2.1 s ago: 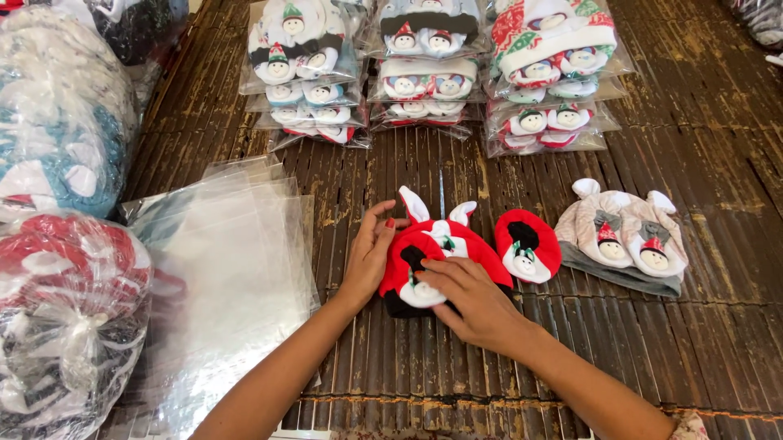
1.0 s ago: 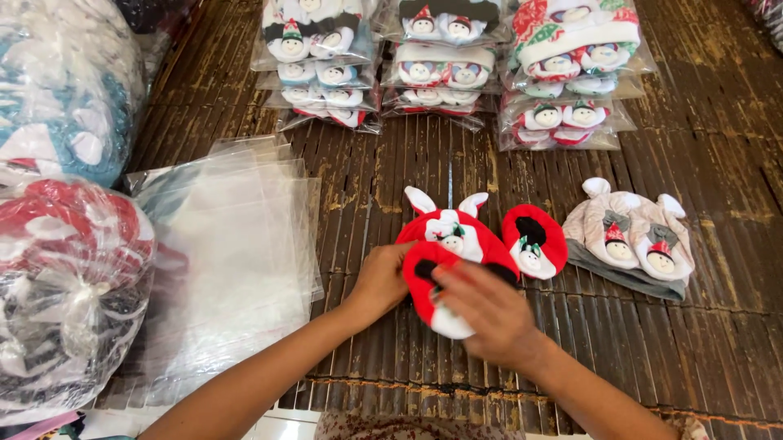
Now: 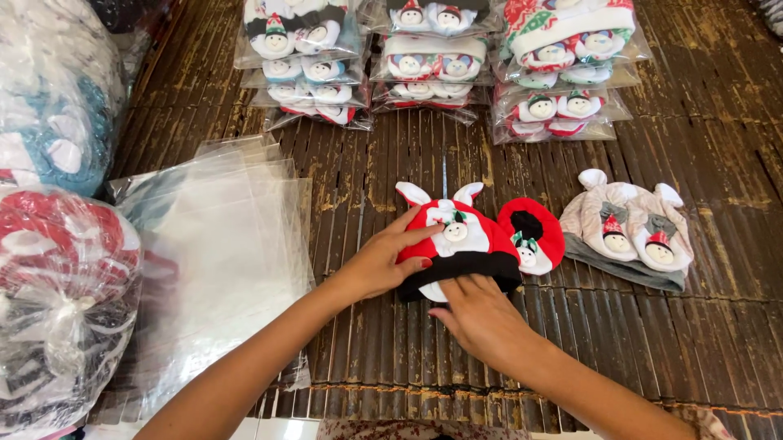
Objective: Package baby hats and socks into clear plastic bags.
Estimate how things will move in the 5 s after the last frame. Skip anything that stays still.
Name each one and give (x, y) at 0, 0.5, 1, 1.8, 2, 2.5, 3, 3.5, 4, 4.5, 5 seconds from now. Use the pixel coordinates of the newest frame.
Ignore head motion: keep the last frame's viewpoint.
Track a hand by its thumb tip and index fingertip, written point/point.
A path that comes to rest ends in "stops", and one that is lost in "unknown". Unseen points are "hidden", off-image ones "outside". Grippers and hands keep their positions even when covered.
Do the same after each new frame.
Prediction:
red and white snowman baby sock: (436, 288) (420, 291) (412, 304) (422, 304) (423, 306) (412, 312) (424, 322) stops
red and white snowman baby sock: (531, 236) (531, 236) (531, 236) (531, 236) (531, 236) (531, 236) (528, 235) (543, 223) (532, 262) (489, 284) (479, 299)
left hand: (420, 266)/(444, 227) (425, 253)/(442, 232) (430, 250)/(438, 226) (429, 277)/(432, 273) (416, 295)/(427, 277) (408, 300)/(429, 290) (420, 303)/(429, 288) (430, 285)/(438, 281) (456, 263)/(459, 261) (469, 272)/(478, 258) (456, 295)/(480, 263)
right hand: (433, 312)/(440, 280) (441, 299)/(439, 275) (436, 327)/(429, 303) (450, 308)/(454, 294) (443, 313)/(452, 285) (451, 310)/(452, 301) (554, 275)/(545, 249) (560, 245)/(555, 224) (542, 289)/(559, 256) (471, 304)/(460, 282) (486, 338)/(490, 288)

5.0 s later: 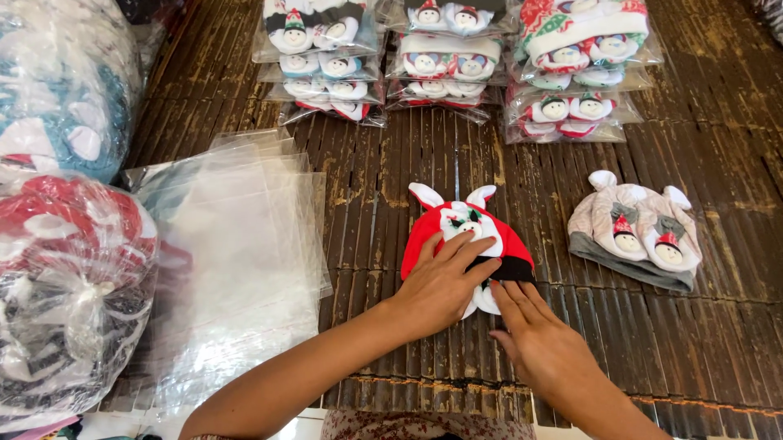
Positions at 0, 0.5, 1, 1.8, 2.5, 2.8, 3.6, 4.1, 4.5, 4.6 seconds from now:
left hand: (468, 292)/(492, 261) (483, 290)/(486, 260) (472, 295)/(479, 281) (468, 295)/(484, 258) (439, 283)/(459, 263) (439, 278)/(459, 262) (428, 291)/(433, 285) (423, 284)/(438, 275) (430, 298)/(445, 285) (431, 296)/(446, 281)
right hand: (497, 335)/(501, 285) (504, 295)/(507, 281) (505, 293)/(510, 285) (508, 290)/(513, 279) (482, 290)/(487, 286) (481, 288)/(484, 290) (457, 281)/(455, 278) (466, 292)/(466, 279) (506, 247)/(507, 233) (507, 247)/(509, 235)

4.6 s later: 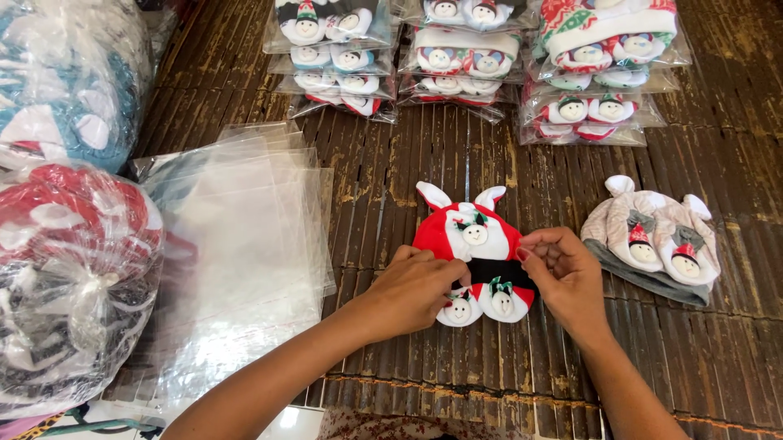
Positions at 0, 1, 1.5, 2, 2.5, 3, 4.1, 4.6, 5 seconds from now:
red baby hat with white ears and black brim: (473, 246) (471, 245) (472, 244) (473, 246) (480, 248) (485, 246) stops
red and white snowman baby sock: (459, 308) (459, 308) (459, 308) (459, 308) (460, 308) (477, 299) stops
red and white snowman baby sock: (504, 301) (504, 301) (504, 301) (504, 301) (506, 305) (516, 296) hidden (524, 296) (524, 296)
clear plastic bag: hidden hidden hidden hidden hidden hidden (365, 225) (427, 193) (435, 184)
left hand: (440, 300)/(457, 286) (451, 294)/(473, 286) (442, 295)/(448, 274) (440, 287)/(440, 285) (440, 280)/(462, 236) (397, 282)/(419, 256) (352, 246)/(348, 242) (444, 260)/(459, 227) (406, 196)/(408, 197)
right hand: (521, 254)/(523, 241) (515, 283)/(517, 274) (502, 288)/(496, 275) (526, 250)/(527, 235) (499, 264)/(502, 225) (517, 259)/(519, 217) (441, 322)/(450, 238) (487, 219)/(484, 232) (538, 197)/(514, 217)

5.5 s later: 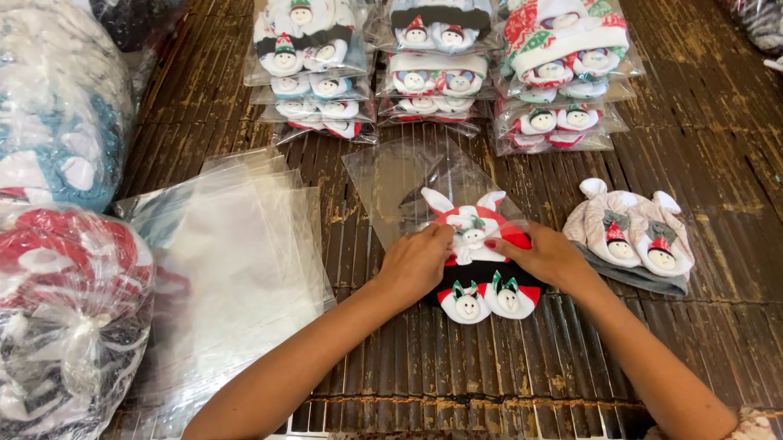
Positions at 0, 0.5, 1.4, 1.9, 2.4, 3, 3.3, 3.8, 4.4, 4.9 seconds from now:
red baby hat with white ears and black brim: (480, 251) (478, 257) (467, 302) (467, 301) (473, 300) (472, 300) (471, 303) (472, 295) (456, 267) (448, 267)
red and white snowman baby sock: (465, 303) (467, 310) (484, 360) (478, 358) (476, 356) (473, 363) (479, 358) (478, 355) (467, 335) (451, 332)
red and white snowman baby sock: (511, 298) (516, 305) (519, 342) hidden hidden (532, 320) (515, 332) (508, 324) (496, 306) (483, 307)
clear plastic bag: (422, 202) (418, 198) (394, 212) (393, 211) (389, 198) (396, 202) (392, 206) (393, 215) (412, 235) (415, 244)
left hand: (445, 252)/(444, 246) (430, 238)/(445, 235) (445, 257)/(447, 258) (444, 239)/(454, 231) (439, 248)/(455, 213) (455, 254)/(455, 221) (446, 284)/(463, 247) (438, 283)/(454, 244) (456, 286)/(485, 252) (436, 301)/(469, 258)
right hand: (487, 247)/(507, 241) (482, 256)/(493, 240) (476, 287)/(488, 239) (448, 300)/(437, 270) (442, 288)/(445, 274) (435, 308)/(447, 276) (517, 301)/(537, 283) (501, 291)/(493, 287) (487, 271)/(487, 258) (498, 297)/(483, 287)

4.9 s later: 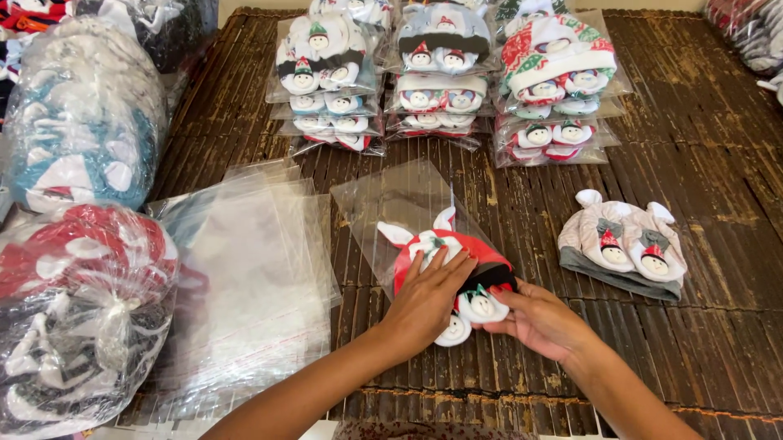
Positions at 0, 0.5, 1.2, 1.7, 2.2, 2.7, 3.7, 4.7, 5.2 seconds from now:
red baby hat with white ears and black brim: (450, 266) (440, 251) (425, 236) (433, 221) (434, 217) (434, 224) (430, 207) stops
red and white snowman baby sock: (451, 328) (440, 307) (416, 279) (422, 260) (424, 251) (424, 268) (414, 246) (419, 247) (420, 245)
red and white snowman baby sock: (483, 304) (472, 287) (451, 275) (456, 255) (457, 245) (457, 259) (455, 246) (455, 243) (454, 239)
clear plastic bag: (418, 244) (428, 236) (423, 224) (432, 211) (434, 214) (434, 223) (429, 219) stops
left hand: (439, 298)/(469, 257) (436, 297)/(442, 260) (394, 281)/(383, 260) (394, 261)/(391, 236) (410, 259)/(393, 247) (418, 265)/(424, 233) (423, 265)/(428, 230) (412, 279)/(416, 233) (411, 275)/(405, 235)
right hand: (499, 296)/(485, 288) (509, 321)/(499, 297) (478, 278)/(460, 231) (487, 258)/(476, 228) (472, 258)/(469, 244) (442, 324)/(435, 306) (444, 271)/(433, 238) (433, 301)/(434, 253) (432, 290)/(444, 254)

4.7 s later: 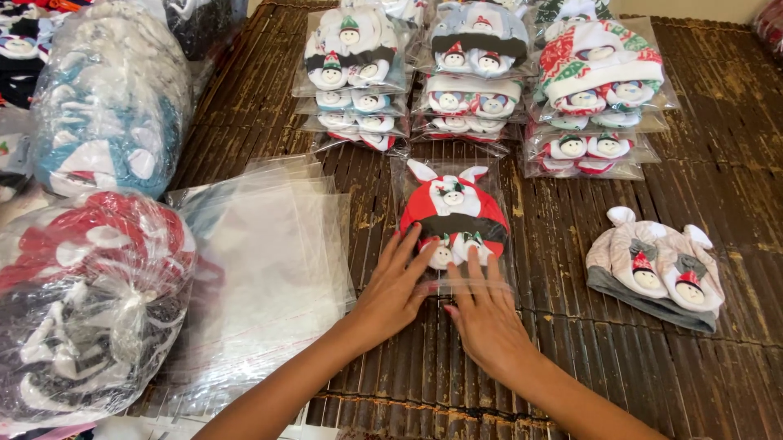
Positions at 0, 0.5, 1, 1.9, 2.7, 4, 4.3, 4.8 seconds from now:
left hand: (429, 287)/(436, 239) (428, 282)/(425, 241) (428, 284)/(424, 229) (419, 279)/(421, 229) (427, 275)/(424, 230) (436, 318)/(439, 256) (402, 244)/(377, 213) (403, 268)/(390, 226)
right hand: (448, 309)/(452, 260) (448, 298)/(462, 262) (445, 297)/(457, 265) (431, 281)/(432, 242) (431, 296)/(431, 250) (490, 361)/(480, 359) (520, 243)/(518, 253) (526, 259)/(526, 265)

